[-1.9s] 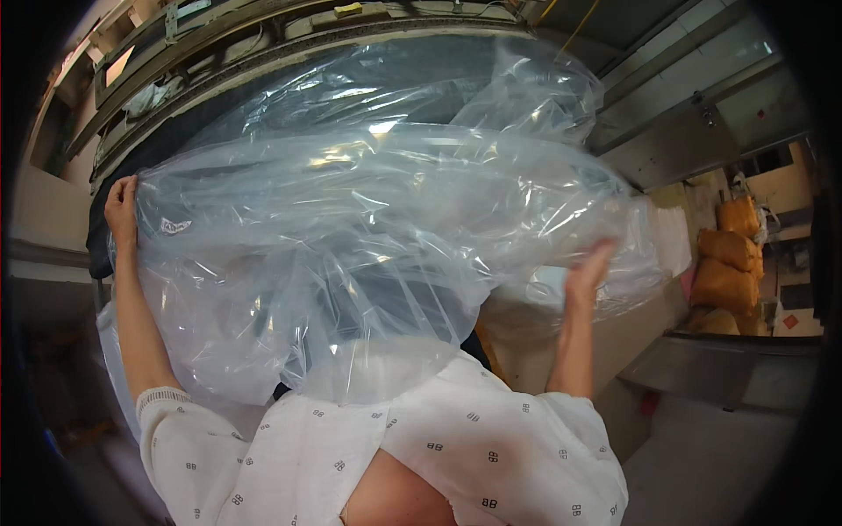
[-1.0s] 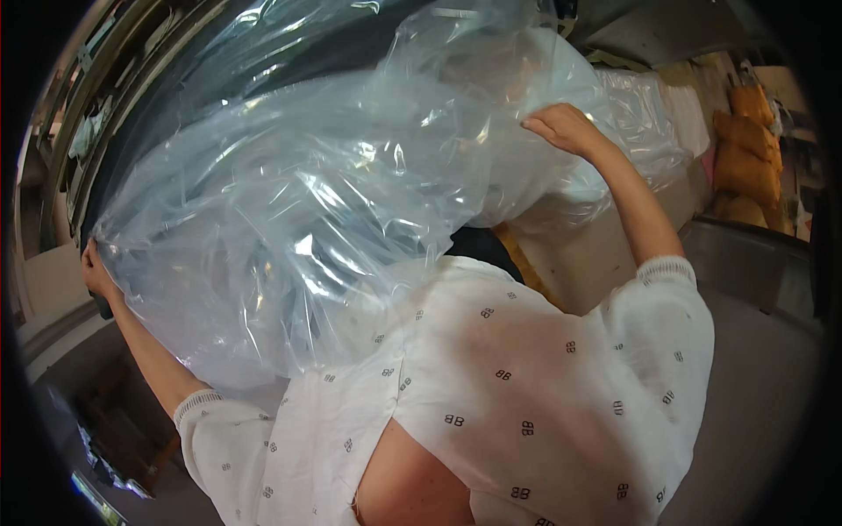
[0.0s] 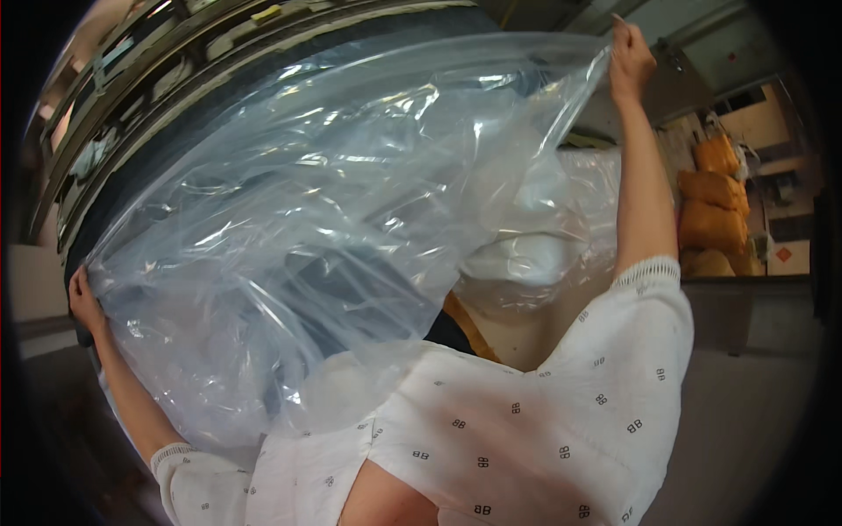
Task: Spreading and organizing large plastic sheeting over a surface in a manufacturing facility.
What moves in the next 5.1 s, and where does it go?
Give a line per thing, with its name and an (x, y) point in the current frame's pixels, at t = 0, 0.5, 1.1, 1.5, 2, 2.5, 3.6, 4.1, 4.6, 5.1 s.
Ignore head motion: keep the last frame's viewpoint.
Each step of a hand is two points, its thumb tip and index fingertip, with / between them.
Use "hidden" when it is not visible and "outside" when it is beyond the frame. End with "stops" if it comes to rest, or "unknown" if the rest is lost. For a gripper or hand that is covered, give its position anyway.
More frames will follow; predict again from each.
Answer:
large clear plastic sheet: (322, 224) (282, 241) (292, 237) (284, 243) (287, 273) (270, 226) (253, 206) (249, 210) (230, 258) (188, 269)
left hand: (80, 271)/(80, 268) (81, 324)/(81, 324) (80, 322)/(79, 323) (75, 334)/(75, 332) (116, 421)/(113, 414) (71, 269)/(73, 270) (63, 232)/(68, 229) (47, 266)/(48, 264) unknown
right hand: (624, 26)/(623, 36) (436, 86)/(427, 61) (446, 61)/(459, 59) (387, 35)/(400, 34) (376, 42)/(376, 39) outside outside outside (425, 246)/(399, 162) (265, 369)/(227, 315)

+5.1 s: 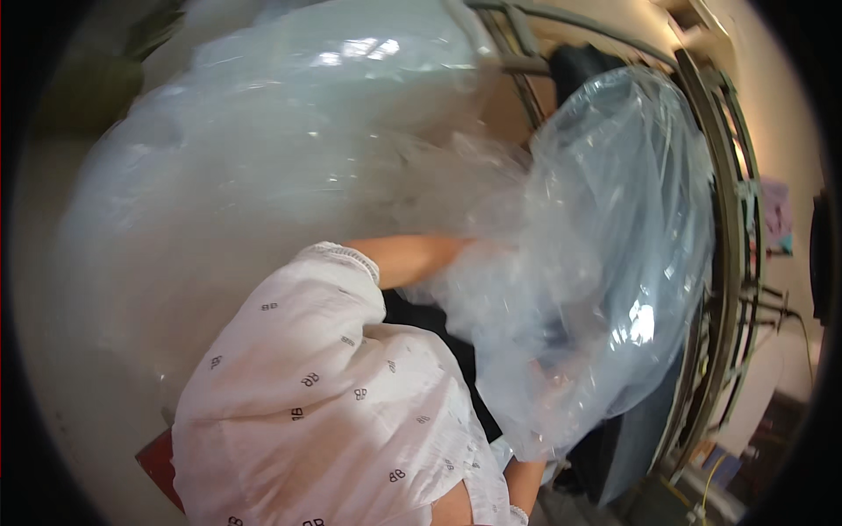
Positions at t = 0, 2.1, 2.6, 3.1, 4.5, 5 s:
large clear plastic sheet: (579, 256) (285, 189) (433, 164) stops
large clear plastic sheet: hidden hidden (492, 453) (488, 445) (536, 487) (584, 396)
left hand: (538, 158)/(523, 137) (328, 256)/(320, 237) (266, 112)/(265, 104) (612, 214)/(614, 203) (594, 440)/(598, 424) (679, 60)/(701, 52)
right hand: (505, 378)/(554, 342) (568, 445)/(570, 437) (490, 463)/(487, 460) (519, 440)/(511, 441) unknown

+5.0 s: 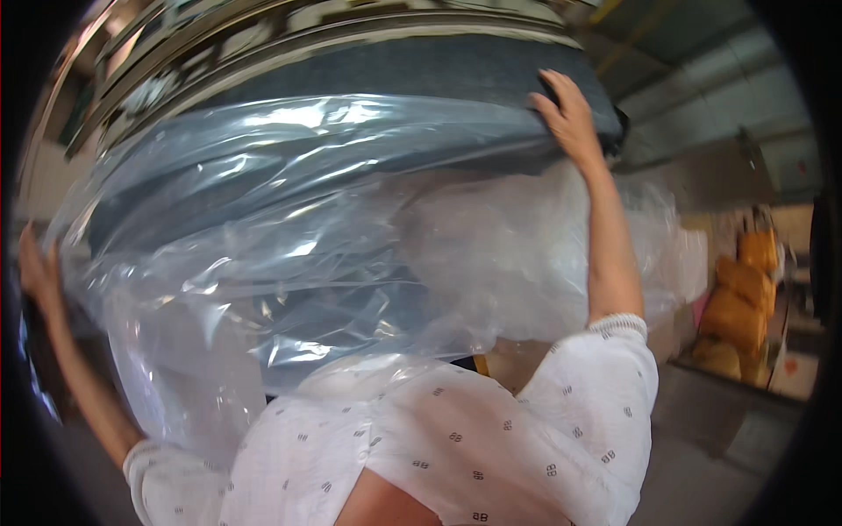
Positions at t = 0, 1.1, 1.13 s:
large clear plastic sheet: (335, 230) (305, 212) (305, 211)
left hand: (56, 224)/(43, 210) (137, 201)/(111, 200) (137, 198)/(111, 198)
right hand: (535, 101)/(544, 80) (692, 84)/(693, 91) (693, 74)/(696, 78)

